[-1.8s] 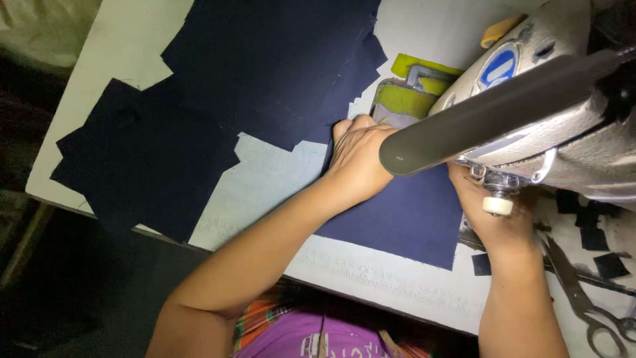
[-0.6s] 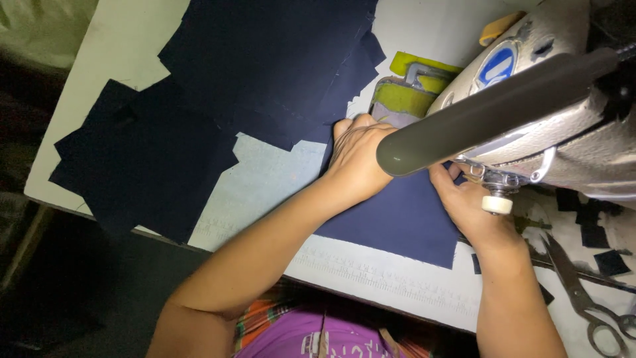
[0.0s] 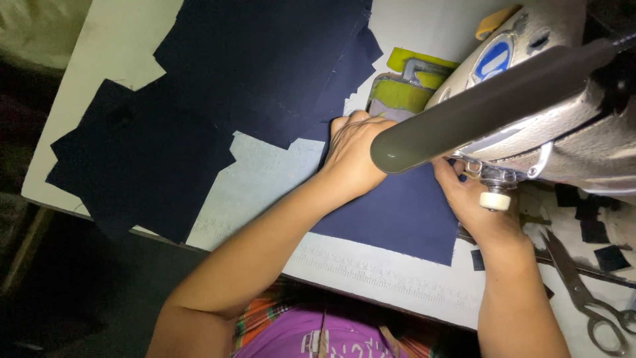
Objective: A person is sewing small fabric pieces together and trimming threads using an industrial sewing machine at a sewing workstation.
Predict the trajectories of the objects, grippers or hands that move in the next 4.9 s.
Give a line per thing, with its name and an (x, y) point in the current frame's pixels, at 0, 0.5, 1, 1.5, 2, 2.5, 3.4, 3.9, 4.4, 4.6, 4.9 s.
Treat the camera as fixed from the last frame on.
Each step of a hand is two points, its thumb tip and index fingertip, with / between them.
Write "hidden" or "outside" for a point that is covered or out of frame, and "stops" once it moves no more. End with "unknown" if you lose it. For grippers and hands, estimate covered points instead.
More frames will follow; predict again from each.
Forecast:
left hand: (390, 152)/(389, 156) (389, 155)/(388, 159) (395, 152)/(391, 159) (390, 146)/(389, 155) (396, 147)/(393, 153) (395, 149)/(387, 158) (391, 152)/(387, 159) (395, 149)/(396, 155) (379, 143)/(388, 137) (383, 155)/(395, 145) (392, 146)/(392, 131)
right hand: (441, 144)/(439, 140) (443, 143)/(439, 146) (423, 155)/(448, 175) (423, 151)/(442, 163) (416, 156)/(441, 173) (439, 147)/(459, 115) (429, 153)/(447, 170) (420, 157)/(436, 174) (450, 152)/(451, 135) (428, 160)/(435, 174) (418, 181)/(419, 190)

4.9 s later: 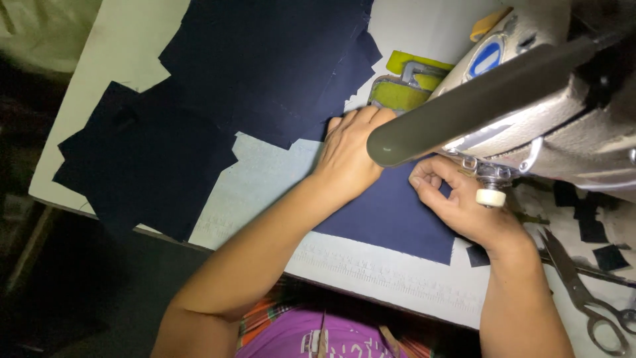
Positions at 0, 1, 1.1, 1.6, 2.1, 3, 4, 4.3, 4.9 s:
metal scissors: (576, 290) (576, 290) (576, 290) (569, 255) (456, 228) (554, 196) (573, 256) stops
left hand: (392, 145)/(392, 131) (477, 265)/(493, 245) (477, 254)/(481, 240) (382, 209)/(394, 214) (407, 217)/(404, 218) (406, 144)/(400, 140) (403, 146)/(396, 147) (397, 147)/(391, 149) (397, 148)/(391, 148)
right hand: (417, 179)/(418, 188) (469, 247)/(451, 231) (496, 266)/(477, 250) (570, 271)/(583, 249) (422, 232)/(440, 220) (537, 191)/(546, 200) (440, 159)/(455, 123) (433, 153)/(449, 119) (435, 152)/(444, 124)

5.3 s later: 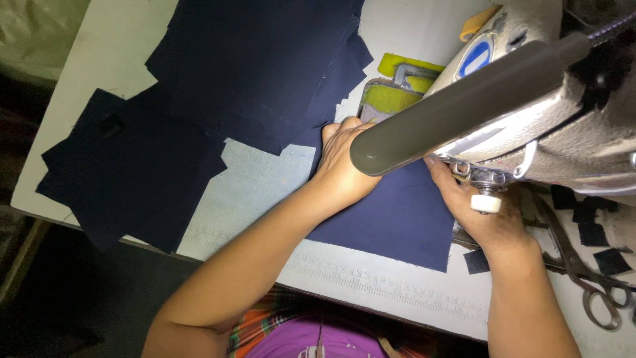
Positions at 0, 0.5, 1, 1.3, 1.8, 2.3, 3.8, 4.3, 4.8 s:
metal scissors: (570, 260) (570, 260) (570, 260) (570, 260) (570, 260) (570, 260) (455, 237) (584, 211) (577, 227)
left hand: (384, 154)/(383, 157) (388, 153)/(385, 156) (381, 148)/(382, 156) (381, 145)/(379, 145) (379, 148)/(382, 143) (385, 294)/(434, 300) (393, 220)/(389, 224) (394, 160)/(399, 171) (402, 151)/(394, 148)
right hand: (424, 158)/(435, 126) (421, 160)/(426, 144) (412, 157)/(424, 161) (466, 132)/(450, 142) (494, 140)/(482, 127) (439, 205)/(417, 187) (415, 234)/(425, 217) (558, 210)/(556, 206) (530, 205)/(533, 215)

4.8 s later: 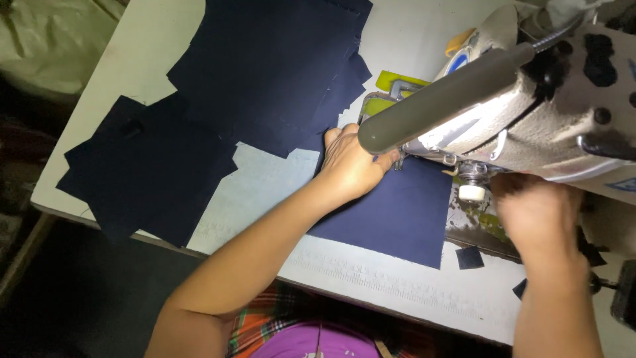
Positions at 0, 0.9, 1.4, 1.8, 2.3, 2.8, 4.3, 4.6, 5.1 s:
metal scissors: (549, 215) (526, 227) stops
left hand: (395, 152)/(388, 150) (391, 148)/(387, 154) (393, 151)/(386, 158) (388, 153)/(384, 159) (369, 160)/(374, 164) (378, 156)/(382, 163) (390, 168)/(376, 159) (387, 163)/(379, 161) (382, 152)/(381, 159)
right hand: (511, 204)/(515, 214) (449, 184)/(464, 178) (436, 171)/(453, 152) (426, 161)/(443, 130) (417, 157)/(435, 118) (402, 156)/(420, 175) (395, 167)/(405, 172) (398, 167)/(410, 173) (413, 157)/(422, 164)

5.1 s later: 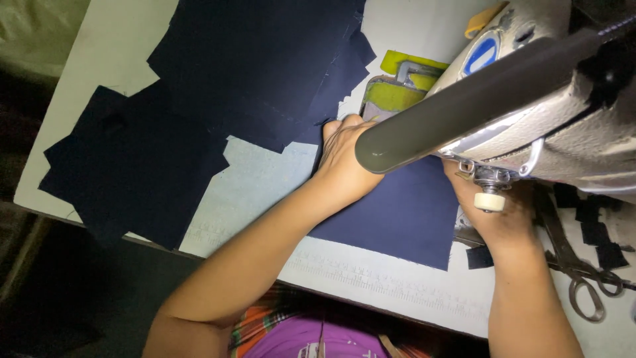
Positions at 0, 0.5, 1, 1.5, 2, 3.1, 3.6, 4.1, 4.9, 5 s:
left hand: (387, 147)/(387, 154) (391, 147)/(387, 156) (390, 147)/(387, 158) (392, 147)/(389, 154) (392, 149)/(388, 159) (367, 107)/(378, 119) (365, 110)/(382, 115) (371, 114)/(386, 111) (361, 113)/(380, 109) (361, 113)/(381, 109)
right hand: (422, 152)/(432, 159) (425, 152)/(431, 159) (430, 155)/(432, 160) (430, 150)/(430, 155) (434, 152)/(431, 154) (491, 191)/(498, 179) (554, 160)/(543, 134) (459, 148)/(450, 142) (435, 148)/(441, 132) (460, 148)/(458, 145)

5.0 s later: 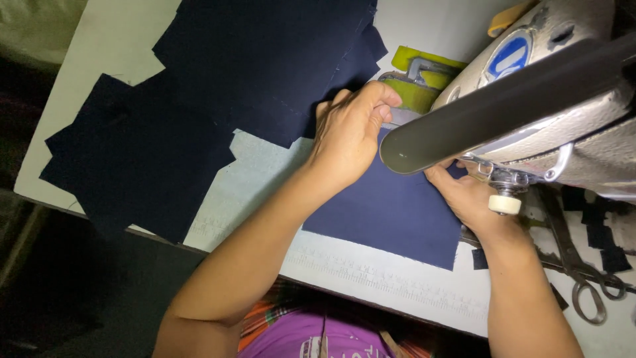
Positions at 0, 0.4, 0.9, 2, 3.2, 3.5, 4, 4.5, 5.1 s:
navy fabric panel: (395, 196) (395, 196) (395, 196) (389, 212) (443, 186) (443, 186) (442, 182) (445, 173) (428, 123)
left hand: (376, 109)/(396, 105) (378, 108)/(397, 105) (379, 112)/(393, 106) (401, 177)/(397, 176) (390, 153)/(395, 155) (402, 181)/(400, 167) (402, 174)/(397, 157) (422, 108)/(425, 96) (372, 131)/(365, 121)
right hand: (474, 147)/(472, 144) (468, 136)/(454, 141) (565, 173)/(556, 167) (398, 248)/(403, 241) (543, 190)/(544, 181) (491, 186)/(524, 177) (489, 186)/(508, 169) (501, 199)/(516, 158) (570, 180)/(603, 159)

